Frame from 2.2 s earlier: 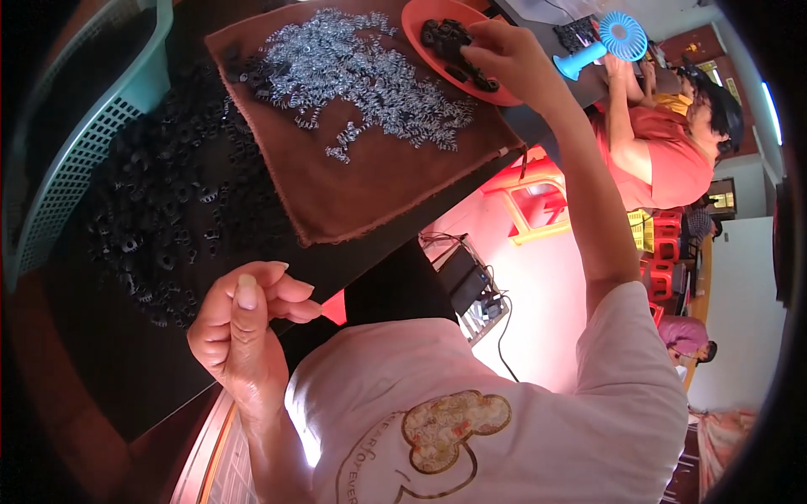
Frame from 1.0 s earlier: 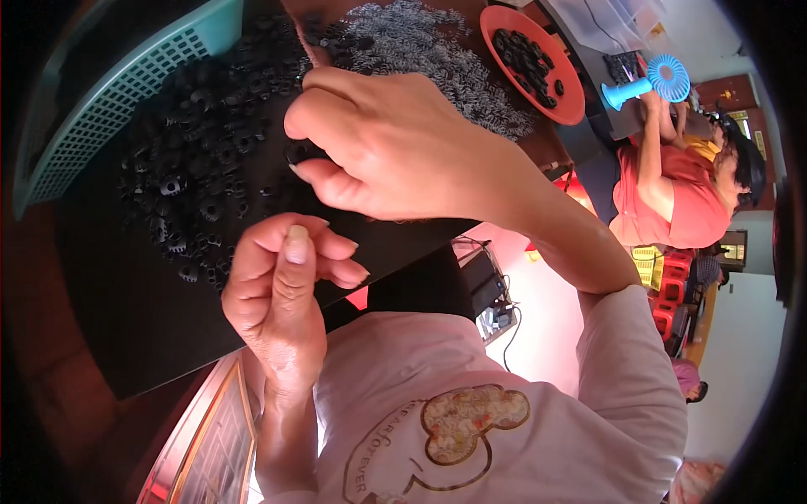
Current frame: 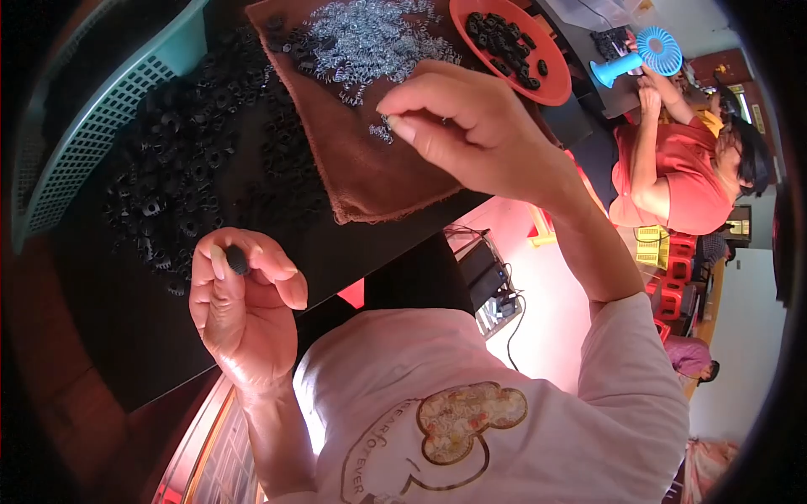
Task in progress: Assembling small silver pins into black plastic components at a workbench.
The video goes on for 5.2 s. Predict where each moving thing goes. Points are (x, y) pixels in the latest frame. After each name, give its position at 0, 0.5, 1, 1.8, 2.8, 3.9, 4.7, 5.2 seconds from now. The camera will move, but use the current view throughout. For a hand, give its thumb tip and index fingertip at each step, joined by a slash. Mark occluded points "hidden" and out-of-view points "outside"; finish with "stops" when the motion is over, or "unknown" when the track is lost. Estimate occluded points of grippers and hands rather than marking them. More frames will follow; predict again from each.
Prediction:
black plastic housing: (237, 260) (252, 246) (255, 243) (273, 255) (265, 262) (278, 268) (133, 315) (115, 323)
small silver spring: hidden hidden (384, 135) hidden (273, 253) (280, 273) (132, 314) (113, 321)
left hand: (202, 258)/(249, 249) (211, 253)/(241, 233) (232, 255)/(248, 221) (258, 264)/(270, 230) (239, 273)/(256, 246) (261, 284)/(271, 251) (123, 335)/(129, 291) (111, 334)/(116, 311)
right hand: (414, 124)/(403, 117) (419, 118)/(414, 113) (407, 143)/(405, 131) (417, 153)/(402, 143) (288, 261)/(290, 249) (301, 280)/(288, 266) (305, 191)/(294, 183) (294, 208)/(291, 202)

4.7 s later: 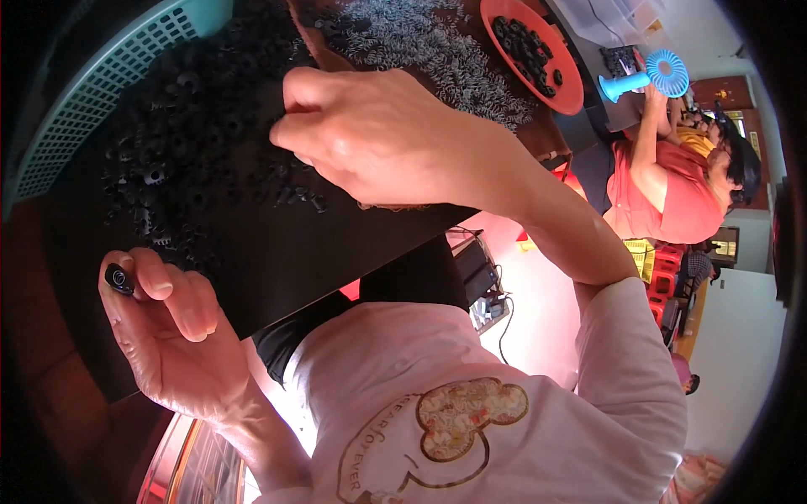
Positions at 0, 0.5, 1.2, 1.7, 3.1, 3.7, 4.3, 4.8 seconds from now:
black plastic housing: (120, 280) (98, 288) (188, 276) (273, 243) (282, 216) (300, 223) (315, 220) (337, 229)
small silver spring: (119, 278) (96, 286) (190, 260) (278, 240) hidden hidden hidden hidden
small black plastic insert: hidden hidden hidden (277, 178) (296, 207) (313, 221) hidden hidden
left hand: (106, 303)/(119, 251) (92, 302)/(101, 273) (144, 293)/(185, 252) (233, 251)/(273, 231) (247, 226)/(278, 209) (271, 221)/(297, 221) (290, 217)/(308, 210) (306, 224)/(321, 229)
right hand: (324, 161)/(313, 152) (312, 177)/(310, 170) (303, 181)/(304, 168) (303, 188)/(290, 169) (332, 207)/(322, 204) (342, 223)/(341, 218) (342, 199)/(330, 183) (347, 255)/(375, 206)

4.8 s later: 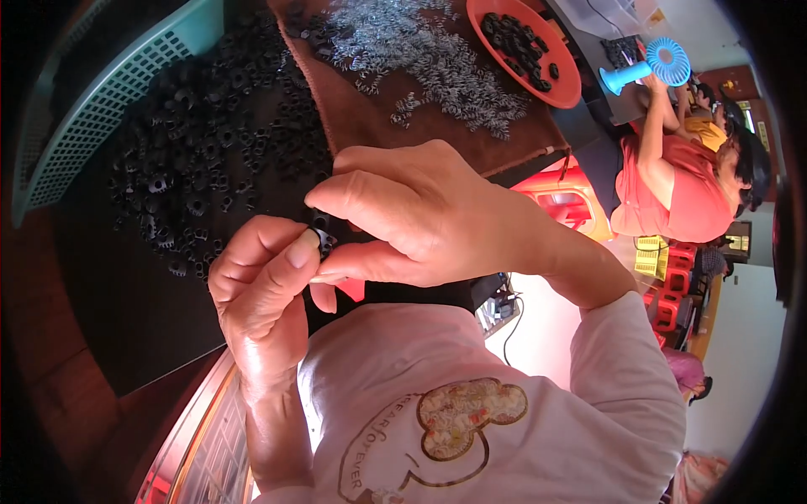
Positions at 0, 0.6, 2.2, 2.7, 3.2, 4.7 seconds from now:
left hand: (293, 235)/(310, 239) (282, 236)/(311, 233) (312, 251)/(338, 248) (349, 254)/(360, 247) (353, 259)/(361, 255) (348, 250)/(355, 246)
right hand: (333, 262)/(356, 217) (329, 257)/(330, 212) (573, 148)/(561, 126) unknown

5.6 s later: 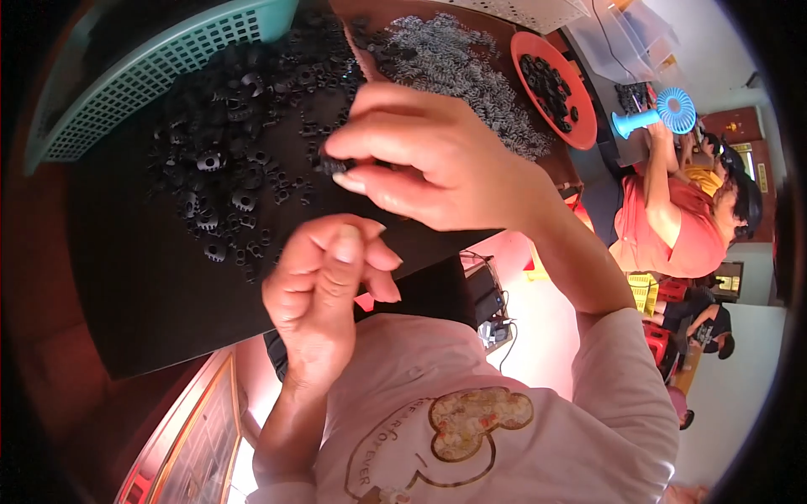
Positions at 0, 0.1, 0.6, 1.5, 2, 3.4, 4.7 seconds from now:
black plastic housing: (333, 164) (342, 200) (361, 244) (352, 242) (339, 233) (370, 320) (345, 228)
small silver spring: hidden hidden hidden hidden (436, 179) (374, 321) (351, 228)
left hand: (340, 236)/(370, 226) (299, 224)/(344, 200) (324, 237)/(358, 247) (324, 237)/(350, 238) (308, 228)/(340, 226) (349, 322)/(376, 317) (309, 219)/(343, 221)
right hand: (357, 178)/(344, 155) (372, 208)/(350, 182) (382, 260)/(367, 225) (482, 133)/(485, 132) (451, 171)/(445, 169) (381, 234)/(398, 218) (400, 225)/(405, 213)

